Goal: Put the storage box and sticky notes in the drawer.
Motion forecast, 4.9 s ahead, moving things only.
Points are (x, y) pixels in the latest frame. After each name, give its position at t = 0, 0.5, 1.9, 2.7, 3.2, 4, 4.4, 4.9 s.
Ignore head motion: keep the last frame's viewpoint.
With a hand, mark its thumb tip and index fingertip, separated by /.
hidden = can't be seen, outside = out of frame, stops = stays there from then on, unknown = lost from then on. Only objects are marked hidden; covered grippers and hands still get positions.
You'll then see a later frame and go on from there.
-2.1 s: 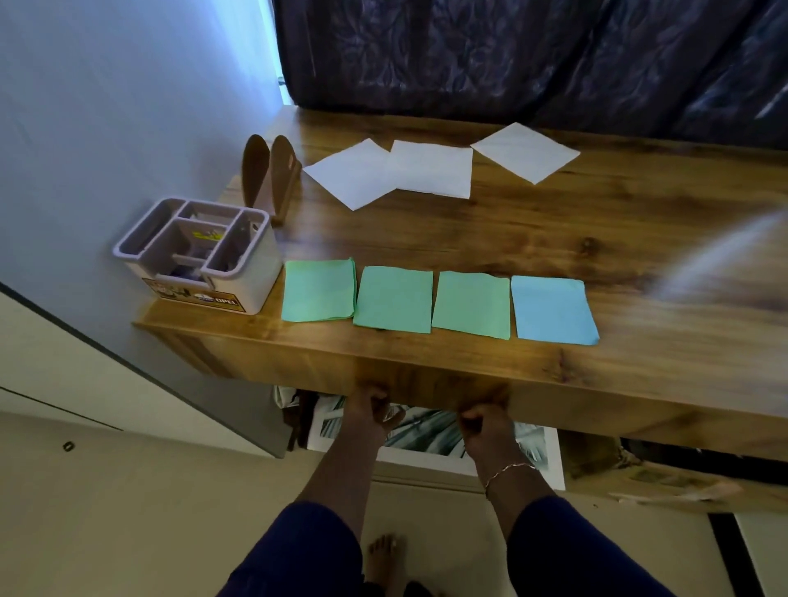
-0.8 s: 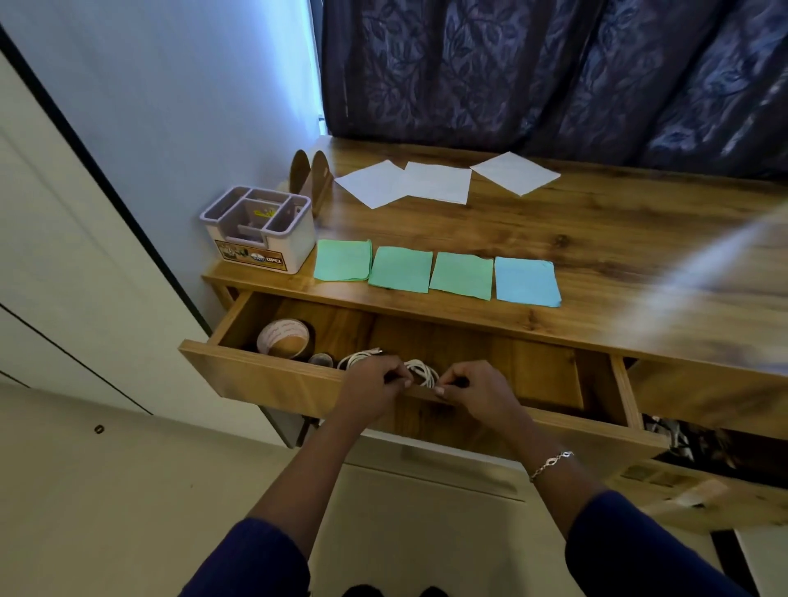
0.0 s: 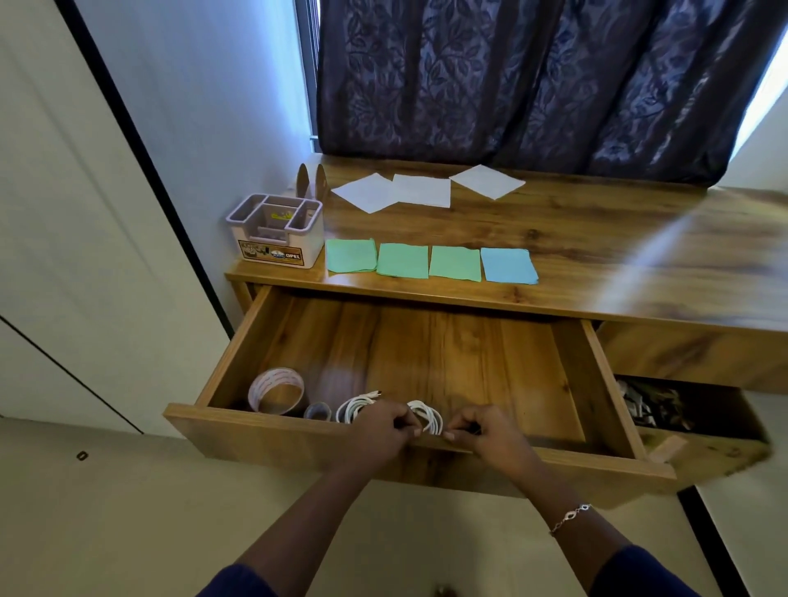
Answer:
wooden drawer: (419, 396) (422, 374) stops
plastic compartment storage box: (277, 228) (277, 228) (283, 223) (438, 293) (525, 383) (535, 407) (528, 393) (528, 393)
left hand: (416, 426)/(419, 428) (395, 391)/(395, 395) (234, 168)/(241, 195) (393, 259)/(402, 278) (486, 350)/(484, 365) (484, 398)/(493, 388) (472, 361)/(467, 353) (452, 269)/(450, 258)
right hand: (440, 435)/(440, 435) (453, 391)/(450, 394) (310, 223)/(309, 217) (482, 287)/(482, 280) (570, 385)/(568, 373) (578, 415)/(574, 404) (574, 370)/(566, 361) (535, 274)/(537, 271)

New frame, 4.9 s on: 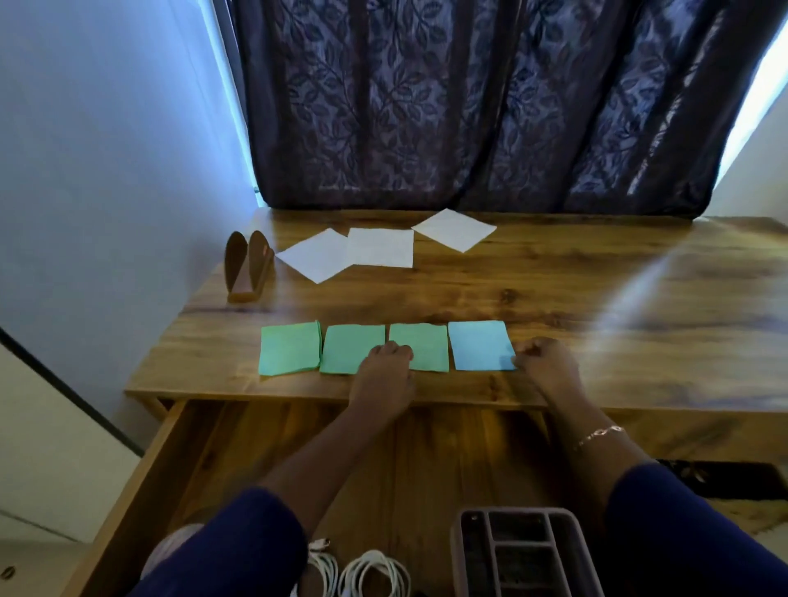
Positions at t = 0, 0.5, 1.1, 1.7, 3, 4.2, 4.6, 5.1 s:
green sticky notes: (421, 345) (428, 347) (430, 345) (421, 358) (238, 473) (232, 482) (212, 490) (212, 490)
blue sticky notes: (481, 345) (480, 345) (483, 346) (501, 358) (324, 471) (282, 486) stops
left hand: (411, 364)/(409, 346) (413, 354)/(384, 334) (411, 345)/(395, 330) (399, 353)/(384, 349) (204, 466)/(207, 464) (230, 491)/(243, 457) (260, 359)/(256, 357) (300, 356)/(262, 339)
right hand: (515, 359)/(517, 352) (506, 352)/(514, 348) (511, 355)/(515, 351) (529, 371)/(534, 367) (341, 487)/(350, 469) (293, 497)/(278, 461) (328, 380)/(323, 372) (352, 353)/(388, 339)

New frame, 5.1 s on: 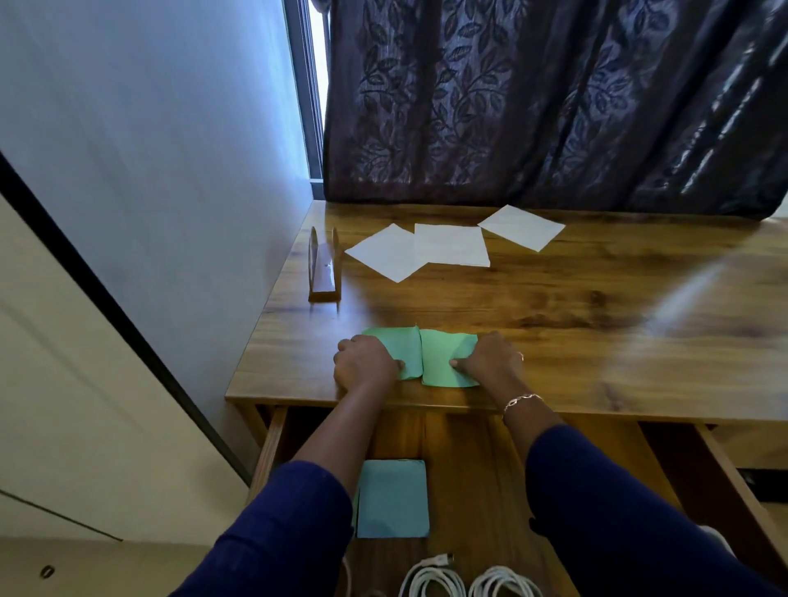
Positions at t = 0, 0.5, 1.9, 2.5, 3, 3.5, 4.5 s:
wooden drawer: (474, 511) (474, 511) (474, 511) (474, 511) (474, 511) (474, 511) (499, 542)
green sticky notes: (396, 351) (405, 373) (465, 492) (468, 498) (474, 501) (467, 499) (488, 527)
green sticky notes: (448, 358) (467, 373) (519, 501) (519, 504) (525, 504) (529, 501) (566, 527)
left hand: (400, 361)/(355, 343) (399, 384)/(357, 366) (445, 499)/(432, 457) (472, 515)/(458, 469) (483, 521)/(470, 471) (473, 525)/(477, 484) outside/(503, 545)
right hand: (451, 358)/(484, 343) (486, 370)/(496, 363) (544, 469)/(537, 446) (535, 518)/(498, 467) (531, 514)/(503, 467) (540, 522)/(524, 506) outside/(527, 552)

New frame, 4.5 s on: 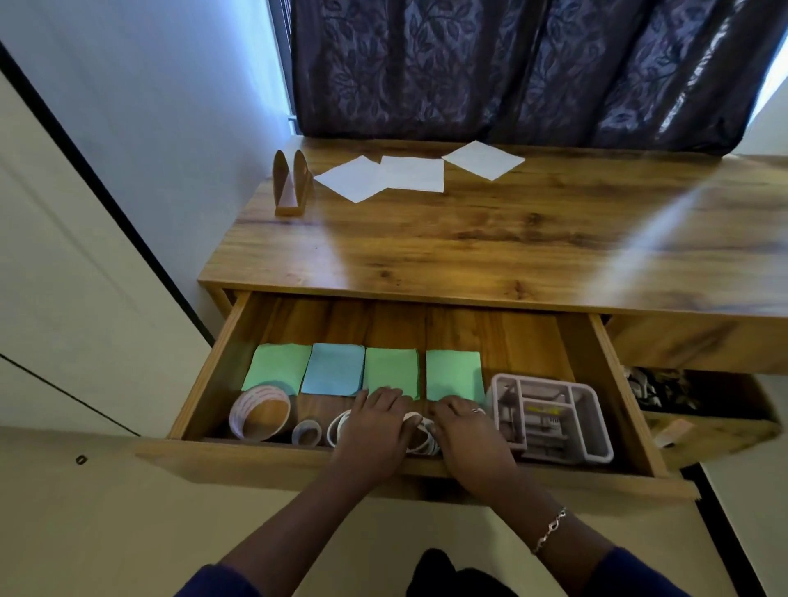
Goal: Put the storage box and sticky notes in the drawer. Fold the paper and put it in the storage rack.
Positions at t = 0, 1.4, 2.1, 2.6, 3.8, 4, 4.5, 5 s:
wooden drawer: (412, 396) (421, 343) (416, 318) hidden hidden hidden hidden hidden
white paper napkin: (412, 174) (412, 174) (412, 174) (412, 174) (408, 171) (406, 155) (374, 180) (361, 191)
left hand: (416, 417)/(409, 392) (411, 331)/(403, 295) (418, 283)/(403, 288) (379, 196)/(377, 201) (388, 188)/(384, 174) (379, 163)/(369, 153) (353, 192)/(351, 180) (337, 195)/(337, 183)
right hand: (429, 418)/(424, 394) (439, 344)/(431, 298) (420, 302)/(424, 277) (438, 192)/(436, 193) (425, 164)/(433, 166) (429, 148)/(429, 150) (399, 144)/(398, 154) (378, 180)/(390, 178)

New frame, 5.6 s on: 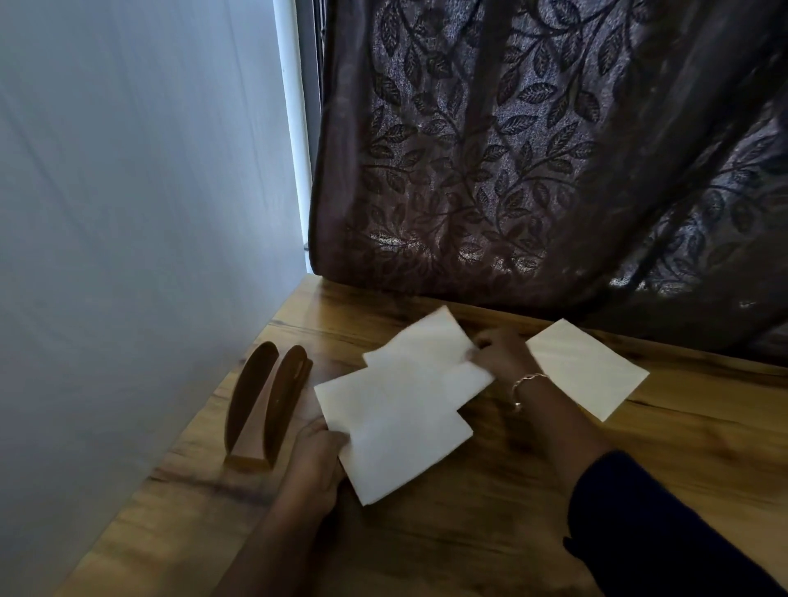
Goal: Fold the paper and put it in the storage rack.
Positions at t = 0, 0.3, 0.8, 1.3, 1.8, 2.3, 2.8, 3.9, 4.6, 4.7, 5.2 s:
white paper napkin: (392, 431) (411, 416) (422, 466) (421, 466) hidden hidden hidden hidden hidden hidden hidden
white paper napkin: (431, 353) (492, 325) (415, 409) (412, 409) (412, 419) (417, 419) (404, 423) hidden hidden hidden hidden
white paper napkin: (589, 368) (589, 368) (589, 368) (589, 368) (586, 363) (582, 359) (445, 362) (419, 407) (446, 388) (454, 396) (509, 475)
left hand: (350, 430)/(352, 402) (372, 426)/(377, 399) (348, 381)/(367, 383) (368, 394)/(362, 393) (368, 414)/(367, 397) (373, 412)/(376, 395) (376, 398)/(378, 390) (388, 395)/(391, 381) (417, 388)/(417, 372) (418, 395)/(422, 378) (469, 494)/(475, 465)
right hand: (468, 353)/(467, 349) (548, 320)/(540, 312) (457, 404)/(458, 395) (458, 406)/(456, 395) (523, 365)/(530, 360) (552, 374)/(543, 351) (448, 410)/(442, 402) (451, 400)/(450, 380) (490, 355)/(482, 340) (501, 340)/(492, 332) (528, 404)/(529, 398)

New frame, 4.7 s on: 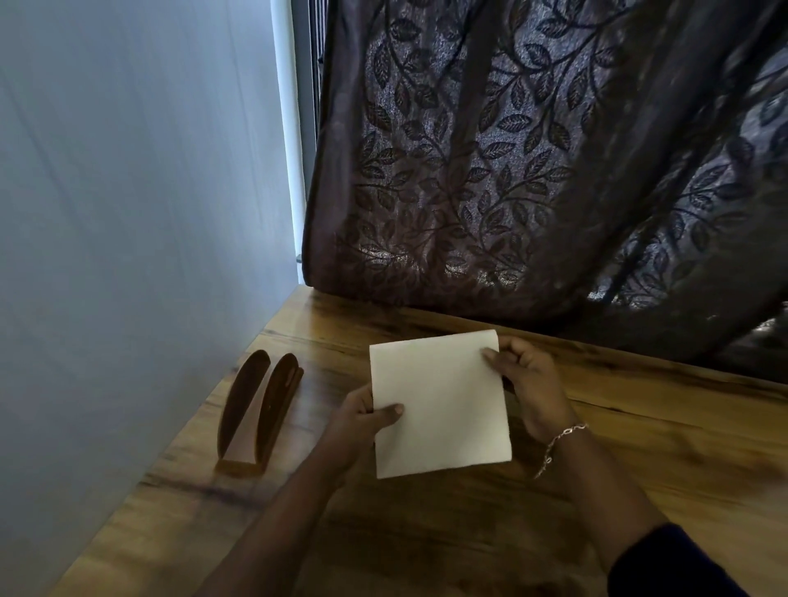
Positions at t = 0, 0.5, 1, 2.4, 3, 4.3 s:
white paper napkin: (440, 404) (500, 486) (514, 502) (500, 535) (259, 391) (276, 399)
brown napkin holder rack: (259, 412) (259, 412) (259, 412) (259, 412) (259, 412) (291, 413)
left hand: (404, 402)/(408, 386) (453, 498)/(458, 470) (476, 533)/(478, 491) (455, 532)/(445, 502) (237, 424)/(239, 422) (270, 436)/(267, 382)
right hand: (483, 350)/(475, 343) (510, 411)/(511, 406) (516, 433)/(514, 420) (519, 548)/(490, 534) (290, 338)/(266, 333) (312, 394)/(282, 370)

